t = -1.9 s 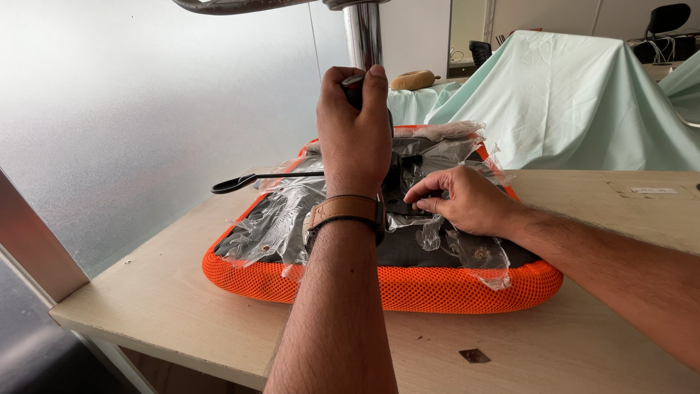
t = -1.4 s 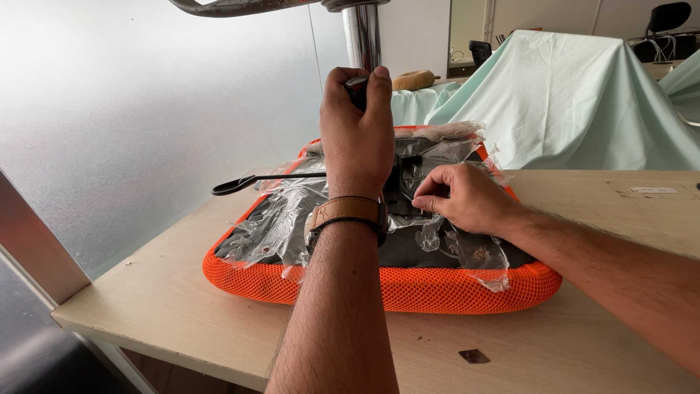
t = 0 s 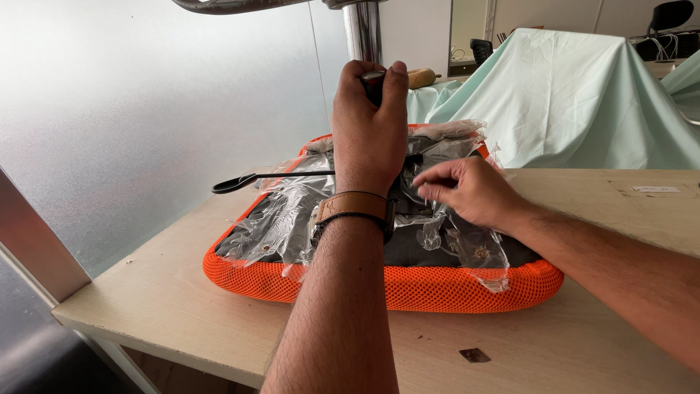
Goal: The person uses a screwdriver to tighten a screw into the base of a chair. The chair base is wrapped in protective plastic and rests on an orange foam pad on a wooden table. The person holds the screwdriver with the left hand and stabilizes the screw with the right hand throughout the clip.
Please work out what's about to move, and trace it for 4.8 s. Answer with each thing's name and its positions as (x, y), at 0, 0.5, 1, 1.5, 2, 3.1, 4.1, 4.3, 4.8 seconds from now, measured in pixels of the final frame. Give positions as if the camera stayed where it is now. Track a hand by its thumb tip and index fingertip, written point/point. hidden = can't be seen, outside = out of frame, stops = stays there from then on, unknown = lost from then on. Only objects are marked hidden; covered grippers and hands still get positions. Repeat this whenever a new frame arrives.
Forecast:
black and red screwdriver: (373, 89) (370, 87) (380, 85) (394, 88) (399, 88) (388, 50) (440, 51) (443, 50) (445, 59)
small metal screw: (422, 195) (422, 199) (430, 178) (472, 226) (483, 229) (484, 234) stops
left hand: (397, 64)/(385, 76) (395, 62)/(385, 75) (404, 72)/(383, 67) (420, 78)/(402, 80) (426, 80)/(407, 86) (414, 26)/(404, 34) (469, 22)/(462, 47) (474, 27)/(464, 39) (486, 51)/(435, 45)
right hand: (422, 193)/(417, 187) (419, 202)/(420, 197) (431, 181)/(431, 176) (468, 223)/(461, 214) (477, 221)/(469, 214) (481, 247)/(465, 223) (478, 248)/(471, 240) stops

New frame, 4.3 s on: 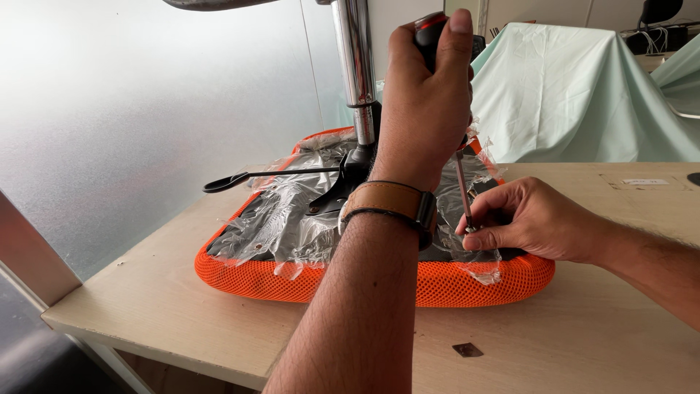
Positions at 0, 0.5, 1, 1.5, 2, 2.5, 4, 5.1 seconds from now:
black and red screwdriver: (431, 44) (433, 54) (448, 39) (444, 49) (449, 38) (465, 34) (458, 34) (476, 30)
left hand: (461, 20)/(451, 33) (473, 44)/(422, 39) (471, 40)/(438, 14) (479, 48)/(434, 18) (472, 45)/(442, 6) (485, 41)/outside (471, 39)/(449, 10) (491, 42)/(460, 21)
right hand: (470, 244)/(463, 238) (469, 243)/(460, 236) (465, 247)/(465, 240) (474, 219)/(454, 221) (473, 217)/(455, 220) (471, 210)/(458, 197) (465, 213)/(461, 209) (475, 207)/(467, 199)

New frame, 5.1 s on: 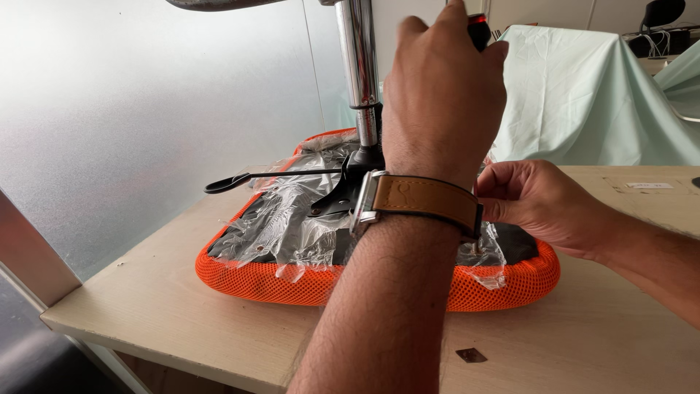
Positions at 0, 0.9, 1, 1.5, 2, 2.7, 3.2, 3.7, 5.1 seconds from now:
left hand: (494, 46)/(463, 25) (536, 42)/(500, 20) (488, 41)/(489, 17) (475, 62)/(473, 45) (486, 45)/(477, 32) (481, 62)/(472, 41) (476, 62)/(466, 28) (479, 51)/(442, 8) (495, 54)/(459, 41)
right hand: (477, 209)/(470, 201) (472, 215)/(458, 201) (471, 218)/(459, 206) (472, 215)/(457, 214) (469, 218)/(455, 216) (472, 213)/(461, 216) (476, 213)/(461, 207) (474, 212)/(460, 204) (470, 214)/(455, 215)

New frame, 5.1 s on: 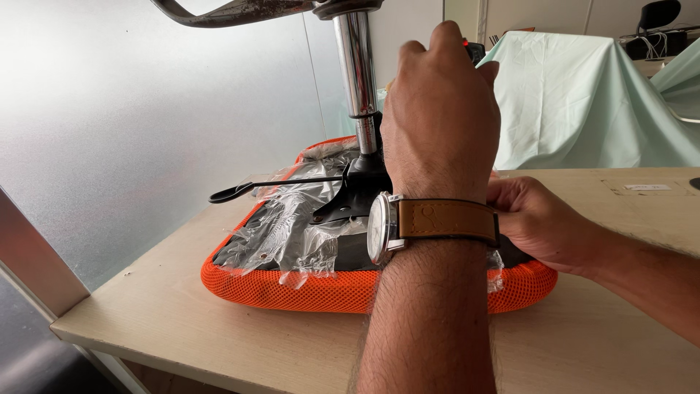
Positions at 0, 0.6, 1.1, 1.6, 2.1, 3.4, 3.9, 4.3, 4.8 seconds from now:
black and red screwdriver: (468, 51) (477, 52) (485, 53) hidden hidden hidden (443, 62) (434, 65) (471, 54)
left hand: (487, 62)/(451, 50) (460, 76)/(435, 33) (482, 80)/(466, 35) (460, 80)/(431, 58) (458, 72)/(414, 48) (466, 87)/(441, 63) (445, 77)/(417, 43) (435, 78)/(408, 39) (477, 81)/(439, 22)
right hand: (467, 219)/(453, 220) (472, 206)/(454, 213) (467, 213)/(457, 210) (466, 214)/(455, 214) (469, 206)/(456, 210) (474, 201)/(463, 202) (467, 209)/(458, 211) (465, 208)/(461, 222) (464, 215)/(457, 206)

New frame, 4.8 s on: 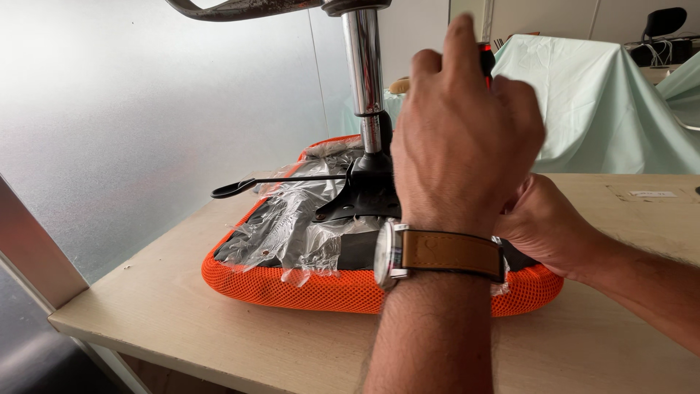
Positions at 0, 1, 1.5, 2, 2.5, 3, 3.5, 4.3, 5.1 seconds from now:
black and red screwdriver: (486, 61) (479, 70) (477, 74) (462, 62) (475, 71) (483, 69) (467, 67) (480, 72) (488, 72)
left hand: (491, 87)/(455, 29) (482, 66)/(445, 56) (483, 76)/(456, 59) (473, 80)/(448, 69) (491, 83)/(464, 59) (496, 92)/(465, 50) (489, 81)/(449, 52) (492, 89)/(455, 49) (503, 97)/(474, 40)
right hand: (471, 220)/(464, 211) (478, 213)/(465, 215) (479, 214)/(467, 220) (481, 216)/(466, 216) (474, 222)/(467, 216) (474, 225)/(468, 227) (481, 223)/(467, 222) (479, 225)/(471, 222) (485, 232)/(470, 232)

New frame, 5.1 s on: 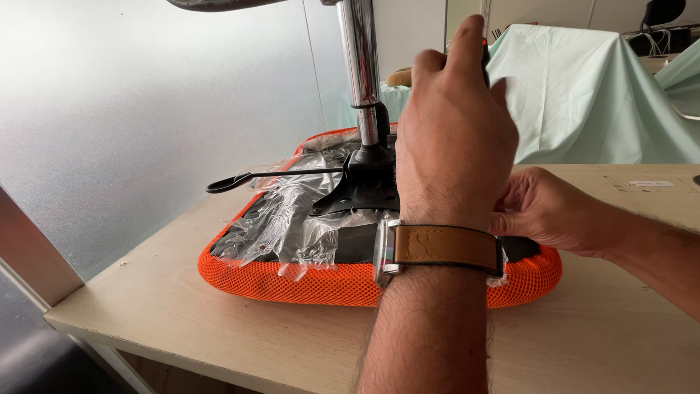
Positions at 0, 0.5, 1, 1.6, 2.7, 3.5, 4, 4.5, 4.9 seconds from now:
black and red screwdriver: (485, 59) (488, 60) (481, 55) (475, 60) (502, 57) (485, 66) (486, 67) (493, 63) (483, 66)
left hand: (499, 84)/(469, 27) (514, 68)/(451, 15) (500, 64)/(461, 13) (509, 85)/(456, 49) (500, 81)/(479, 34) (489, 85)/(469, 30) (495, 82)/(463, 29) (498, 82)/(476, 17) (504, 83)/(468, 52)

